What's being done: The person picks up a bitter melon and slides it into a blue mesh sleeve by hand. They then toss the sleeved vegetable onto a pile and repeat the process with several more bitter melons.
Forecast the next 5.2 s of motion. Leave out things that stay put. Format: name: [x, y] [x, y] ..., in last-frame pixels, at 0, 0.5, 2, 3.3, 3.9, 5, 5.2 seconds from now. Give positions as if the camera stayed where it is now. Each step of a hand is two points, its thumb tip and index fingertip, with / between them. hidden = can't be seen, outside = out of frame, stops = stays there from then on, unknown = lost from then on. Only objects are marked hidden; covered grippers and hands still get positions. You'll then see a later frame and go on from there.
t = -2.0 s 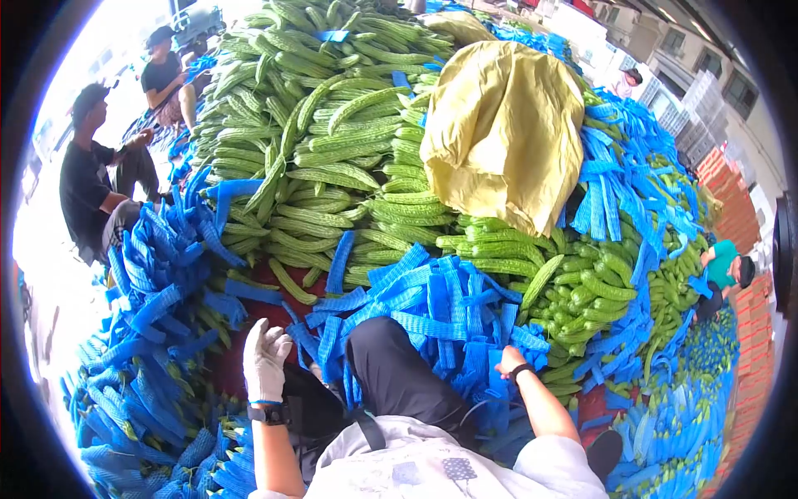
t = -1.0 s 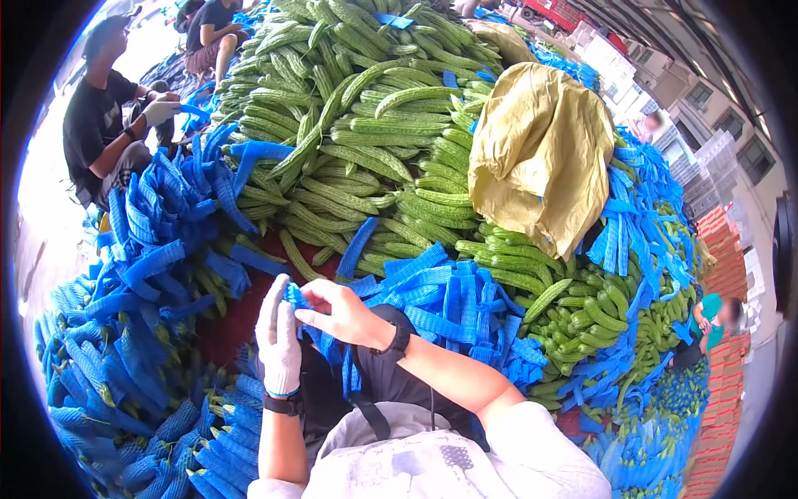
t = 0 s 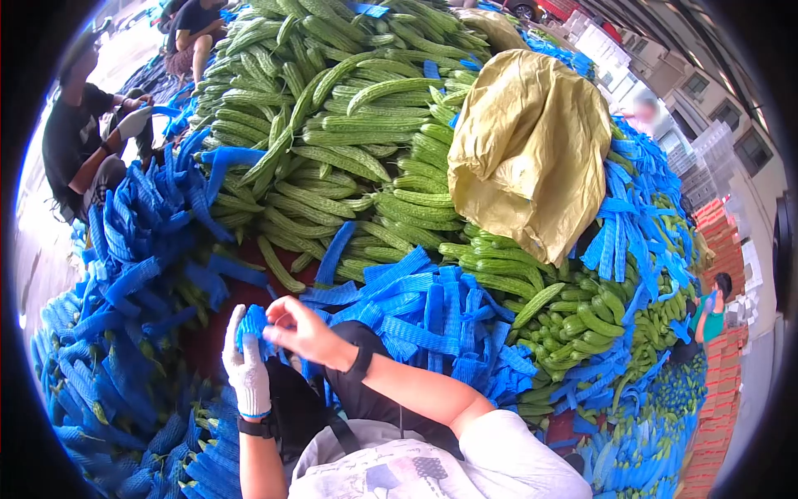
blue mesh sleeve: [253, 324] [274, 315] [268, 295] [280, 357] [246, 407] [255, 367] [237, 379]
green bitter melon: hidden hidden hidden [345, 254] [234, 296] [256, 359] [237, 374]
left hand: [252, 331]/[245, 308] [270, 326]/[263, 308] [250, 264]/[279, 253] [295, 326]/[307, 298] [257, 387]/[245, 358] [257, 418]/[253, 400] [241, 428]/[235, 414]
right hand: [269, 331]/[269, 317] [275, 320]/[272, 312] [321, 275]/[323, 266] [366, 181]/[363, 194] [251, 363]/[262, 344] [276, 290]/[268, 276] [263, 311]/[256, 294]

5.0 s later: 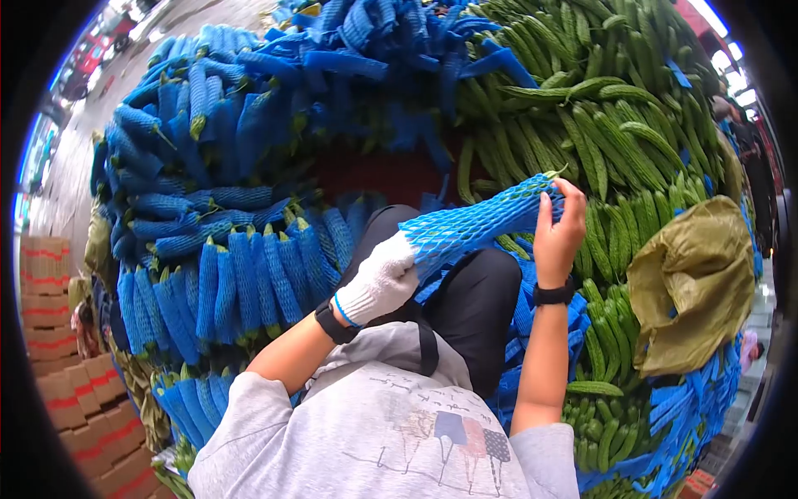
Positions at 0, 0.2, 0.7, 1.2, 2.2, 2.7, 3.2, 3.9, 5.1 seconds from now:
blue mesh sleeve: [474, 225] [447, 217] [290, 224] [203, 388] hidden hidden hidden hidden hidden
green bitter melon: [484, 220] [453, 214] [292, 223] [206, 388] hidden hidden hidden hidden hidden
blue mesh sleeve: hidden hidden hidden hidden [528, 268] [554, 197] [546, 239] [493, 214] [505, 231]
left hand: [417, 261]/[441, 245] [399, 256]/[417, 240] [254, 256]/[260, 244] [163, 365]/[169, 367] [415, 157]/[420, 154] [503, 206]/[503, 195] [514, 249]/[520, 233] [499, 237]/[498, 205] [487, 274]/[496, 266]
right hand: [550, 193]/[558, 180] [522, 195]/[533, 180] [458, 204]/[460, 190] [479, 212]/[479, 212] [504, 274]/[510, 255] [526, 237]/[523, 246] [515, 249]/[520, 277] [511, 243]/[501, 232] [506, 228]/[509, 228]

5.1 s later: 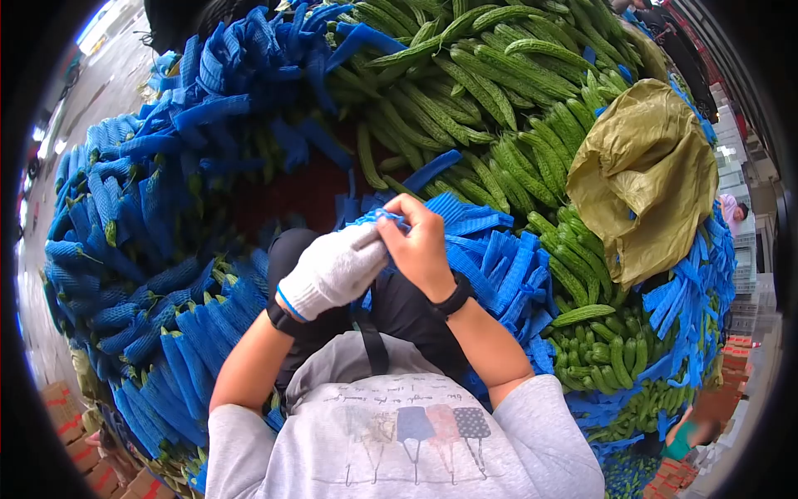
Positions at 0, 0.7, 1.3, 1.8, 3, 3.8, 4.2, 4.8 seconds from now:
blue mesh sleeve: [379, 221] [349, 167] [372, 150] [366, 164] [350, 202] [257, 277] [155, 392] [284, 463]
green bitter melon: hidden hidden [432, 111] [446, 111] [362, 180] [251, 282] [155, 391] [280, 462]
left hand: [380, 271]/[384, 261] [357, 156]/[377, 148] [348, 129]/[390, 127] [379, 137]/[399, 133] [315, 291]/[310, 251] [193, 336]/[179, 292] [148, 394]/[140, 367] [281, 460]/[267, 463]
right hand: [377, 219]/[383, 216] [362, 238]/[366, 228] [440, 131]/[453, 118] [451, 123]/[439, 132] [431, 126]/[434, 138] [331, 241]/[300, 209] [238, 349]/[193, 330] [418, 204]/[413, 197]

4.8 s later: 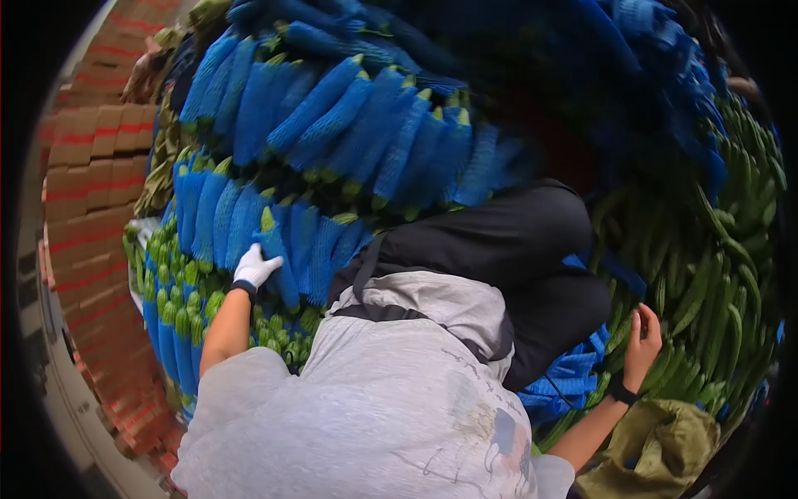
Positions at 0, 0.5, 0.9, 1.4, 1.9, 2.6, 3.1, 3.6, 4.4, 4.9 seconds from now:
blue mesh sleeve: [279, 264] [251, 227] hidden hidden hidden hidden hidden hidden hidden hidden
green bitter melon: [278, 259] [252, 224] hidden hidden hidden hidden hidden hidden hidden hidden
blue mesh sleeve: hidden [591, 278] [594, 273] [693, 337] [677, 320] [690, 333] [678, 260] [698, 251] [706, 282] [681, 378]
green bitter melon: hidden hidden hidden hidden hidden hidden hidden [671, 249] [693, 305] [722, 388]
left hand: [283, 262]/[266, 244] [285, 227]/[262, 210] [517, 130]/[516, 108] [653, 363]/[681, 335] [660, 294]/[654, 299] [623, 299]/[636, 302] [664, 260]/[673, 249] [711, 242]/[707, 226] [709, 300]/[699, 271] [663, 392]/[687, 374]
right hand: [639, 315]/[642, 306] [596, 319]/[600, 318] [595, 295]/[596, 293] [676, 342]/[671, 337] [666, 329]/[669, 323] [682, 292]/[676, 300] [643, 298]/[652, 296] [658, 268]/[667, 270] [663, 330]/[659, 314] [686, 368]/[690, 364]

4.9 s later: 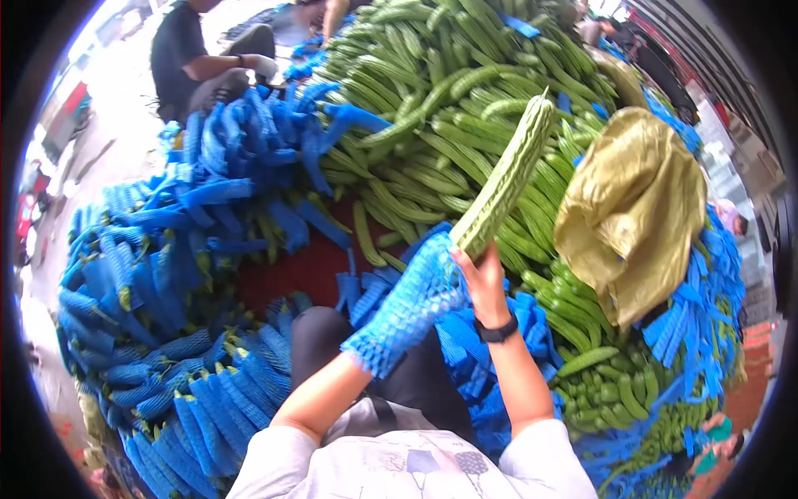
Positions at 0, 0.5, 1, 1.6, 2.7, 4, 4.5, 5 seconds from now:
blue mesh sleeve: [409, 302] [402, 343] [404, 347] [461, 310] [499, 322] outside hidden hidden
green bitter melon: [505, 177] [518, 223] [498, 217] [495, 274] [521, 311] outside hidden hidden
left hand: [465, 290]/[460, 249] [465, 340]/[462, 313] [457, 338]/[448, 298] [438, 352]/[451, 328] [442, 384]/[447, 338] [498, 348]/[508, 346] [455, 315]/[469, 318] [320, 297]/[339, 291]
right hand: [454, 250]/[465, 232] [463, 272]/[472, 246] [453, 308]/[460, 290] [521, 266]/[527, 270] [529, 326]/[546, 317] outside outside [528, 334]/[527, 333]

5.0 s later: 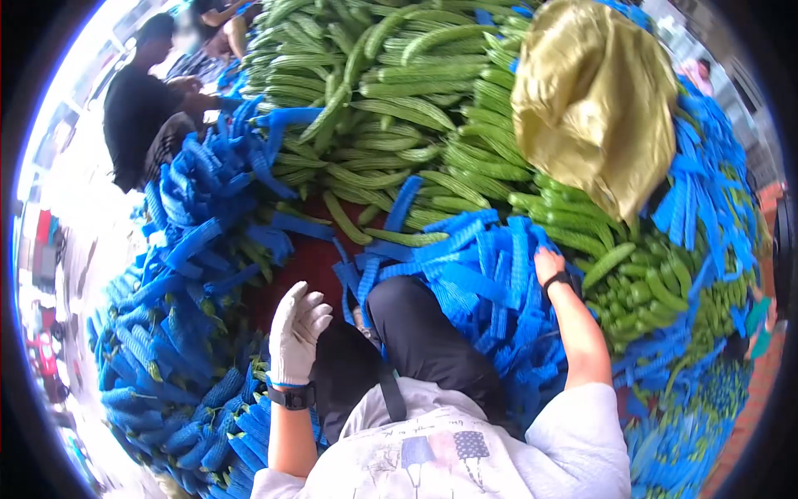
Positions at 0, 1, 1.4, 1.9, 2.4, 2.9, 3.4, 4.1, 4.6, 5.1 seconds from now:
blue mesh sleeve: [536, 249] [303, 277] [339, 273] [321, 277] [312, 241] [344, 245] [359, 235] [328, 298] [314, 356] [320, 290]
green bitter melon: hidden hidden hidden hidden [482, 161] [482, 161] [475, 152] [396, 162] [305, 225] [310, 276]
left hand: [287, 299]/[305, 286] [328, 295]/[314, 254] [345, 312]/[307, 274] [341, 312]/[339, 304] [337, 268]/[332, 248] [327, 208]/[359, 196] [374, 203]/[363, 197] [346, 256]/[348, 225] [320, 308]/[306, 281] [328, 350]/[319, 323]
right hand: [535, 258]/[533, 256] [334, 288]/[336, 266] [344, 254]/[347, 249] [315, 284]/[318, 275] [344, 292]/[336, 281] [436, 184]/[437, 173] [467, 175]/[472, 163] [434, 132]/[421, 122] [328, 304]/[342, 270] [333, 202]/[351, 201]

